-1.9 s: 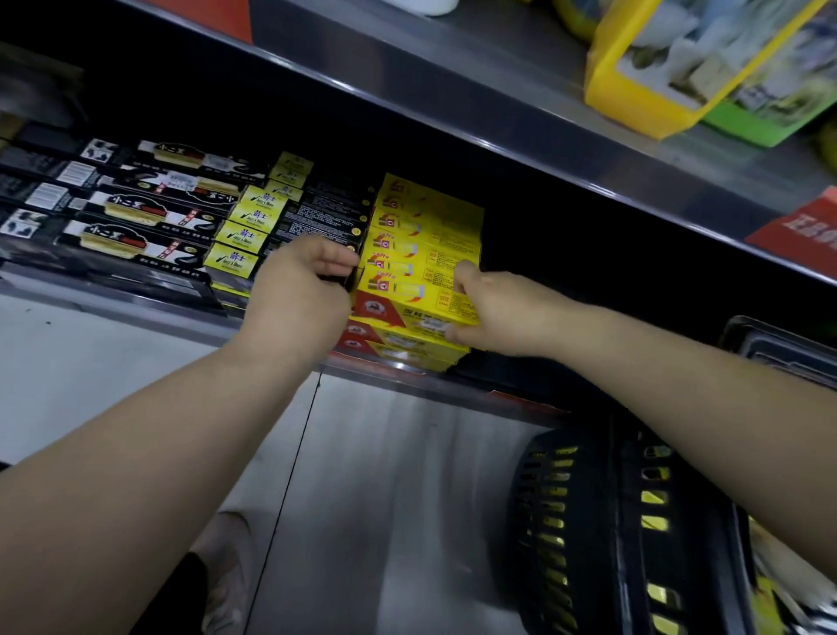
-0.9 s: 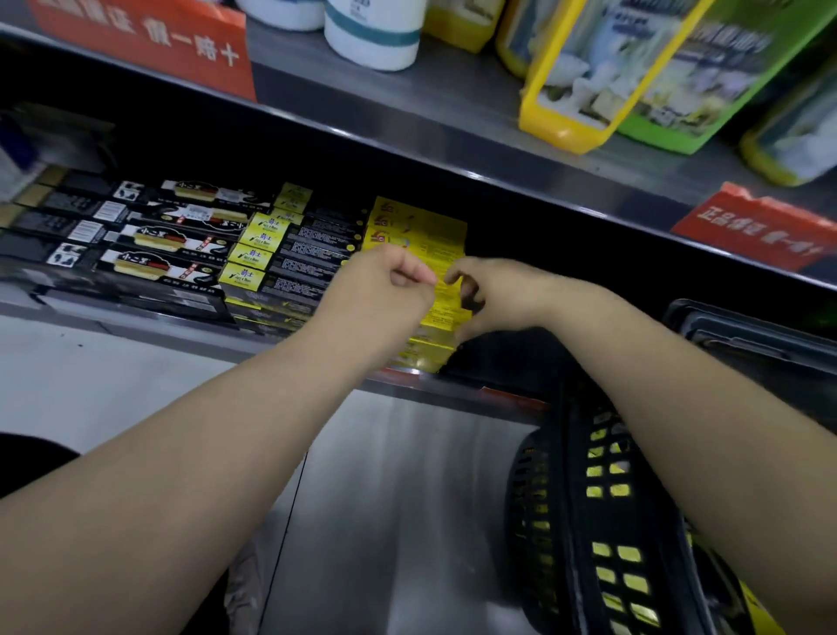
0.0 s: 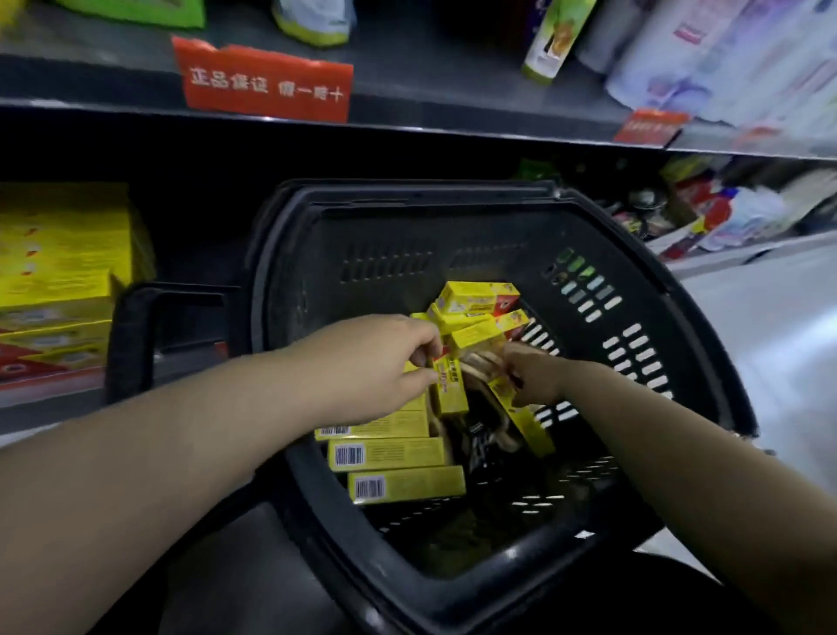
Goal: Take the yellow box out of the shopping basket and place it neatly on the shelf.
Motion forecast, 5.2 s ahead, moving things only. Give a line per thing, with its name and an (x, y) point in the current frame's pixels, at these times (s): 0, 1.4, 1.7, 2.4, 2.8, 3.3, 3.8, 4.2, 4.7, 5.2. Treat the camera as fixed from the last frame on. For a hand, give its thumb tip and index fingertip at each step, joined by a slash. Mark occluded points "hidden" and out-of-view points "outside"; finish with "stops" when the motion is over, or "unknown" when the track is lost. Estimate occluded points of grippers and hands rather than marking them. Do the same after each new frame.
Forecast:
slim yellow box with red end: (522, 415) (393, 336) (395, 339) (399, 327) (399, 320) (391, 317) (388, 319) (397, 297) (394, 233) outside
slim yellow box with red end: (488, 330) (488, 330) (489, 333) (468, 315) (436, 327) (427, 325) (426, 324) (430, 302) (426, 245) (167, 273)
slim yellow box with red end: (479, 297) (479, 297) (479, 297) (479, 297) (479, 297) (476, 297) (468, 318) (459, 303) (457, 242) (227, 247)
left hand: (446, 363)/(449, 349) (426, 321)/(405, 291) (427, 325)/(409, 297) (425, 312)/(410, 308) (435, 305)/(424, 316) (428, 319)/(414, 318) (428, 315)/(417, 318) (433, 287)/(430, 296) (440, 240)/(409, 236) (173, 265)/(177, 259)
right hand: (510, 401)/(499, 365) (479, 366)/(477, 349) (475, 331)/(512, 333) (452, 337)/(450, 323) (437, 355)/(408, 339) (480, 281)/(475, 300) (467, 308)/(459, 312) (449, 309)/(439, 278) (434, 269)/(445, 215) (197, 288)/(220, 245)

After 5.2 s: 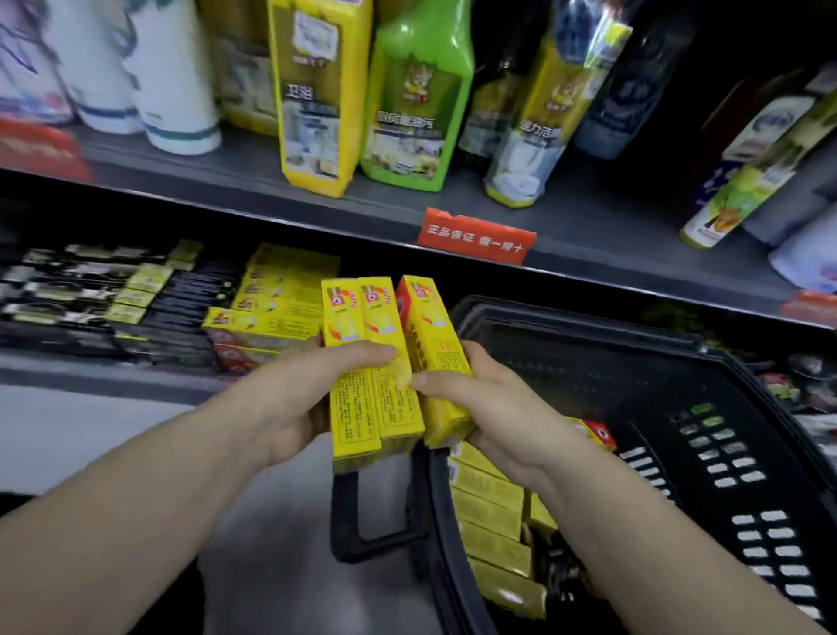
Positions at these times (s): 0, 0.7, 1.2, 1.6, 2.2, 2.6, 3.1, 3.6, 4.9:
slim yellow box with red end: (349, 373) (193, 350) (186, 360) (217, 345) (249, 362) (269, 353) (266, 280) (302, 281) (283, 269)
slim yellow box with red end: (391, 363) (209, 323) (203, 329) (230, 313) (289, 267) (287, 294) stops
slim yellow box with red end: (434, 359) (295, 295) (275, 309) (279, 309) stops
left hand: (397, 360)/(395, 352) (200, 311)/(179, 315) (192, 321)/(178, 322) (219, 304)/(208, 306) (229, 305)/(226, 323) (234, 299)/(238, 327) (230, 267)/(233, 291) (286, 362)/(278, 324) (555, 438)/(566, 438)
right hand: (409, 380)/(420, 347) (314, 302)/(313, 279) (292, 349)/(292, 292) (215, 307)/(223, 294) (296, 276)/(295, 246) (292, 313)/(295, 280) (257, 296)/(260, 272) (308, 285)/(299, 263) (574, 421)/(563, 419)

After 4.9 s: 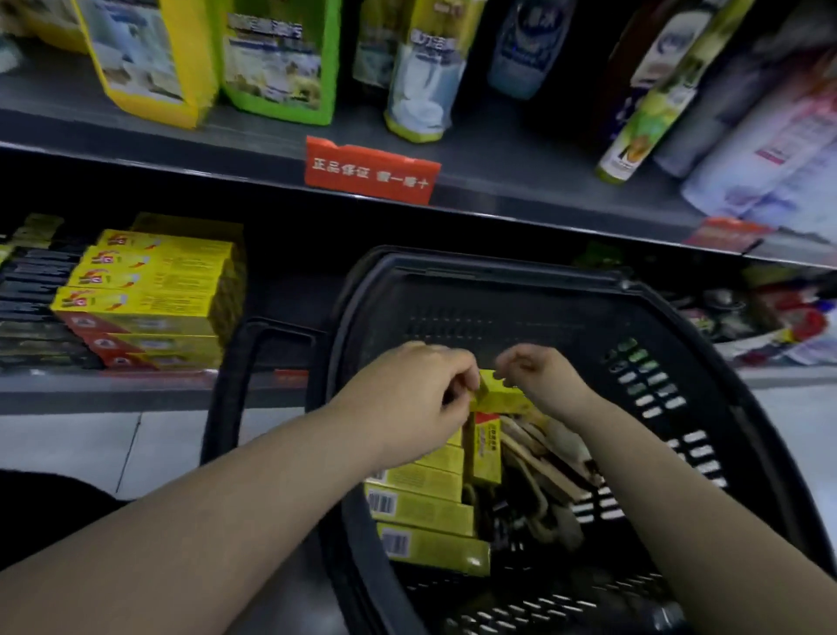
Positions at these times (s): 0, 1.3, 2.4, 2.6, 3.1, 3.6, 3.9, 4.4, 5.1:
slim yellow box with red end: (500, 394) (444, 401) (433, 409) (430, 406) (435, 398) (416, 397) (419, 393) (422, 348) (140, 321)
slim yellow box with red end: hidden hidden (473, 398) (494, 401) (472, 414) (451, 415) (456, 402) (467, 356) (199, 318)
slim yellow box with red end: (485, 448) (485, 448) (485, 448) (485, 448) (485, 448) (481, 449) (504, 408) (508, 337) (217, 276)
left hand: (471, 385)/(483, 383) (432, 359)/(446, 375) (453, 377)/(449, 383) (443, 370)/(446, 387) (484, 394)/(467, 387) (462, 392)/(444, 379) (460, 373)/(452, 379) (462, 317)/(446, 316) (176, 280)/(194, 282)
right hand: (504, 371)/(493, 370) (495, 394)/(476, 379) (503, 395)/(494, 378) (511, 392)/(489, 366) (487, 380)/(491, 331) (464, 445)/(472, 435) (493, 413)/(494, 419) (503, 349)/(482, 308) (219, 260)/(230, 281)

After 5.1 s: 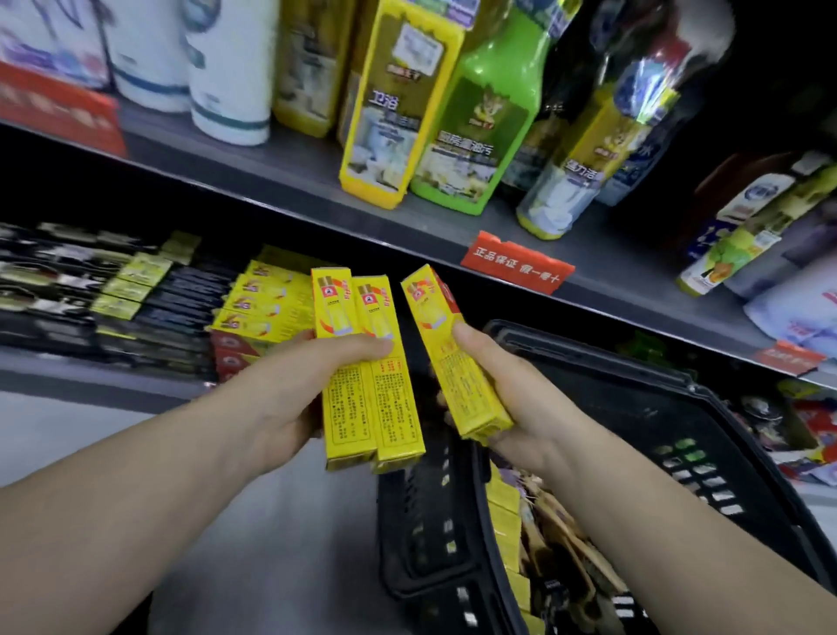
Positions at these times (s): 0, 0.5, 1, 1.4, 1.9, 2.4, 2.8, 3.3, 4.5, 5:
slim yellow box with red end: (343, 367) (266, 347) (245, 351) (249, 348) (248, 343) (254, 325) (263, 332) (275, 332) (324, 237) (312, 242)
slim yellow box with red end: (388, 372) (308, 339) (281, 338) (285, 335) (283, 331) (280, 299) (306, 233) (303, 256) stops
slim yellow box with red end: (455, 354) (332, 318) (310, 255) (293, 263) (289, 261) (299, 274) stops
left hand: (389, 341)/(379, 337) (304, 315)/(292, 314) (273, 311)/(245, 331) (275, 315)/(249, 328) (272, 309)/(248, 323) (269, 282)/(257, 306) (245, 280)/(249, 320) (248, 288)/(248, 326) (303, 341)/(282, 306) (302, 344)/(284, 309)
right hand: (452, 339)/(425, 347) (302, 332)/(312, 324) (322, 265)/(332, 243) (311, 278)/(310, 257) (307, 280)/(308, 259) (297, 320)/(292, 305) (331, 246)/(348, 225) (336, 270)/(331, 249) (341, 251)/(355, 231) (331, 258)/(335, 243)

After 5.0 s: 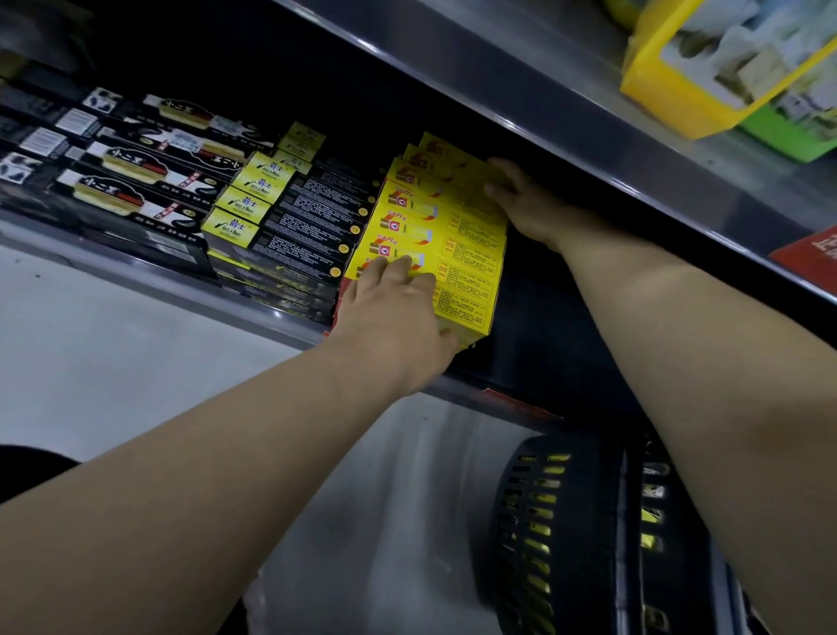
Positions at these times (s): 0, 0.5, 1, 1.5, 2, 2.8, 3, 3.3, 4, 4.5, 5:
black box with yellow end: hidden hidden hidden hidden outside outside (764, 518) (576, 410) (345, 238) (303, 139) (317, 173)
left hand: (456, 321)/(431, 262) (458, 322)/(435, 262) (682, 421)/(660, 351) outside outside (833, 593)/(814, 571) (819, 526)/(762, 485) (598, 380)/(594, 373) (315, 200)/(272, 158) (333, 272)/(301, 228) (337, 279)/(311, 247)
right hand: (481, 187)/(486, 164) (479, 186)/(487, 154) (666, 343)/(653, 334) (709, 604)/(697, 588) (731, 607)/(722, 589) outside (738, 548)/(758, 477) (561, 553)/(596, 364) (355, 281)/(386, 257) (343, 160)/(340, 122) (346, 180)/(333, 164)

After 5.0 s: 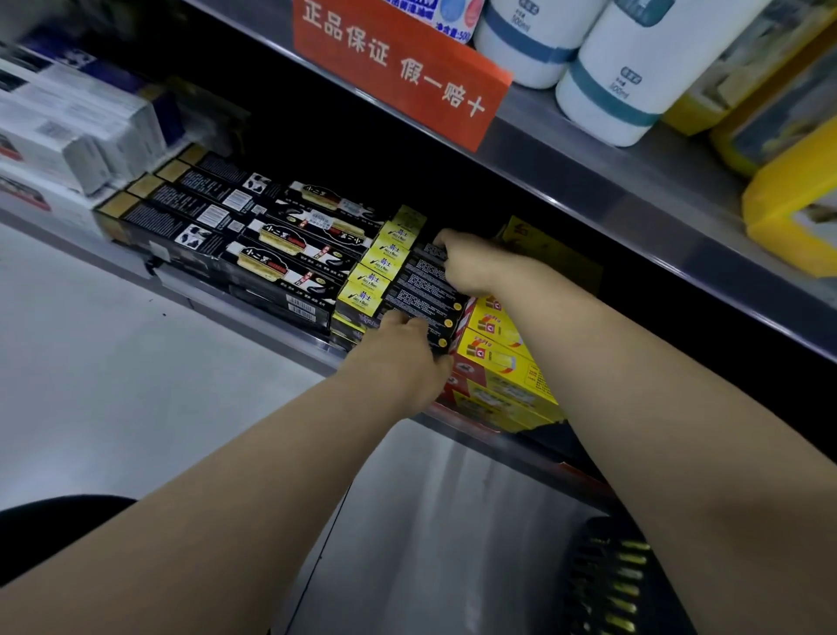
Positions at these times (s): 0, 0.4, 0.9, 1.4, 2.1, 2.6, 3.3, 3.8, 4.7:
wide yellow box with shoe picture: outside outside outside outside outside outside (694, 613) (712, 588) (748, 611)
left hand: (453, 353)/(423, 319) (493, 342)/(469, 308) outside outside outside outside outside outside outside
right hand: (451, 261)/(437, 244) (459, 267)/(451, 246) outside outside (796, 629)/(790, 570) outside outside (740, 629)/(739, 563) outside/(764, 588)

